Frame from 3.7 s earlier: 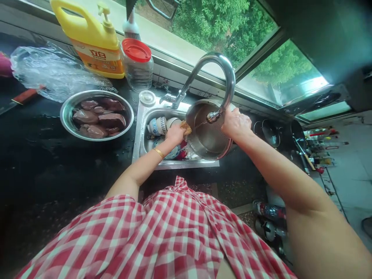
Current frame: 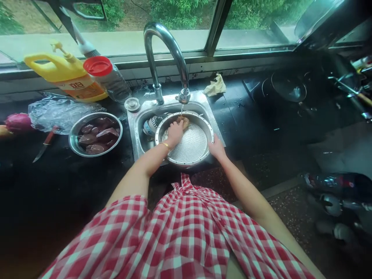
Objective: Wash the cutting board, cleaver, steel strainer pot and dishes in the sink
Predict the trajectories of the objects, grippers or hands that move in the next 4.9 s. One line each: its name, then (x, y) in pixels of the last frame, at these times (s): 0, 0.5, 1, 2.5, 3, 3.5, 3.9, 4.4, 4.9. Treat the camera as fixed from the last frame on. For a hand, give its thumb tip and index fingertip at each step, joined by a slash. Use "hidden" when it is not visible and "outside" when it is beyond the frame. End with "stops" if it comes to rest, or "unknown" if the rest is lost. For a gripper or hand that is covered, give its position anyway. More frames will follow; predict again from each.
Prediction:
steel strainer pot: (185, 140) (184, 135) (183, 138) (179, 139) stops
tan scrubbing cloth: (184, 122) (202, 126) hidden (179, 155) (198, 136) (198, 143) (198, 148) (203, 126) (202, 129)
left hand: (185, 129)/(183, 120) (204, 132)/(204, 123) unknown
right hand: (210, 141)/(212, 134) (212, 136)/(212, 132) (206, 141)/(206, 134) (204, 139)/(202, 134) (204, 139)/(202, 135) (203, 138)/(202, 132) (203, 137)/(201, 133) (202, 141)/(201, 133) (202, 141)/(203, 130)

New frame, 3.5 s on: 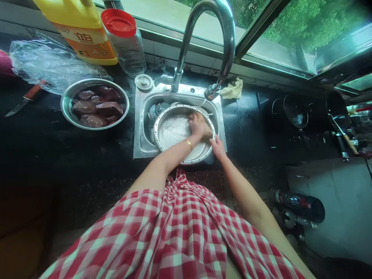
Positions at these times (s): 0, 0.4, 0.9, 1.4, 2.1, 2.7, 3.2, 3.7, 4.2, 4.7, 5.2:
steel strainer pot: (184, 134) (185, 131) (184, 133) (184, 133) (184, 138) (199, 135) (197, 138) (198, 142) (189, 140) (189, 142) (192, 140)
tan scrubbing cloth: (203, 142) (201, 147) (214, 127) (211, 130) (207, 121) (216, 113) (181, 112) (195, 112) (222, 128) (183, 109) (194, 110)
right hand: (211, 139)/(209, 133) (211, 138)/(208, 133) (208, 141)/(208, 133) (208, 142)/(210, 131) (204, 154)/(213, 145) (212, 154)/(221, 148) (208, 156)/(219, 151) (221, 144)/(224, 136) (215, 137)/(217, 127) (212, 146)/(221, 137) (216, 150)/(225, 143)

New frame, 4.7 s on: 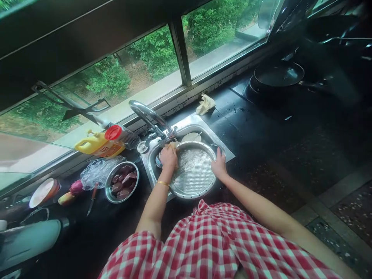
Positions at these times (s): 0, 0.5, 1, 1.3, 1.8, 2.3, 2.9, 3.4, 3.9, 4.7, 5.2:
steel strainer pot: (192, 170) (194, 166) (196, 161) (195, 160) (191, 161) (190, 160) (186, 161) (188, 159) (188, 159) (189, 157) (189, 152)
tan scrubbing cloth: (173, 148) (181, 143) (179, 147) (183, 138) (175, 168) (194, 145) (183, 177) (204, 149) (180, 161) (186, 151) (208, 156)
left hand: (175, 149)/(172, 148) (183, 142)/(181, 142) (178, 151)/(176, 143) (181, 141)/(180, 138) (173, 165)/(170, 165) (194, 149)/(193, 145) (178, 177)/(183, 178) (200, 151)/(204, 149) (180, 161)/(182, 159) (182, 162)/(188, 158) (209, 160)/(212, 156)
right hand: (213, 162)/(218, 148) (218, 163)/(224, 151) (216, 153)/(220, 142) (217, 154)/(219, 150) (214, 157)/(216, 147) (212, 157)/(215, 148) (210, 156)/(213, 148) (210, 156)/(213, 148) (210, 157)/(213, 147) (209, 151)/(211, 148) (215, 149)/(214, 146)

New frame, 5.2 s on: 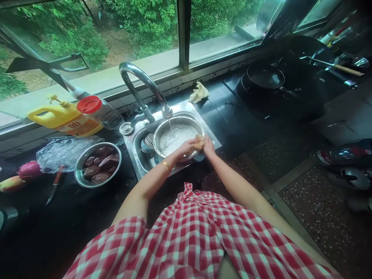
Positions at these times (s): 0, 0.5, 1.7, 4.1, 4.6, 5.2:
steel strainer pot: (179, 139) (179, 141) hidden (184, 109) (191, 131) (182, 130)
tan scrubbing cloth: (199, 143) (189, 160) (177, 159) (180, 141) (178, 120) (200, 139)
left hand: (200, 146)/(202, 143) (181, 160)/(183, 162) (172, 159)/(178, 161) (178, 135)/(177, 132) (175, 126)/(178, 122) (195, 148)/(202, 142)

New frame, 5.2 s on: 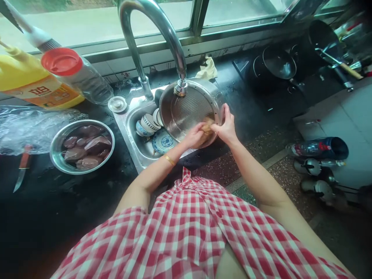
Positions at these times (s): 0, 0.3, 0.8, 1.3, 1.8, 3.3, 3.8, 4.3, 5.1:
steel strainer pot: (190, 114) (189, 114) (189, 114) (191, 133) (189, 132) hidden hidden (185, 137) (187, 140)
tan scrubbing cloth: (207, 126) (160, 123) (201, 135) (185, 110) (196, 104) (184, 117) (174, 150) (176, 126) (181, 134)
left hand: (201, 135)/(208, 130) (179, 132)/(181, 133) (191, 139)/(197, 138) (181, 111)/(184, 107) (197, 109)/(199, 105) (182, 115)/(183, 112) (171, 150)/(175, 151) (190, 120)/(190, 118) (188, 116)/(183, 110)
right hand: (212, 126)/(225, 102) (211, 128)/(223, 103) (208, 124)/(220, 101) (214, 132)/(211, 126) (212, 135)/(209, 129) unknown

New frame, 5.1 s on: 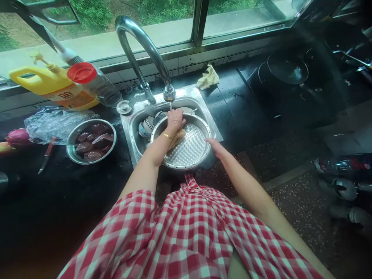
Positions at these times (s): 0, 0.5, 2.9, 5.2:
tan scrubbing cloth: (178, 136) (178, 138) (201, 150) (189, 153)
left hand: (186, 119)/(182, 114) (184, 119)/(184, 111) (193, 152)/(202, 154) (189, 153)/(188, 155)
right hand: (204, 140)/(203, 136) (204, 139)/(203, 137) (206, 132)/(203, 136) (201, 136)/(202, 134)

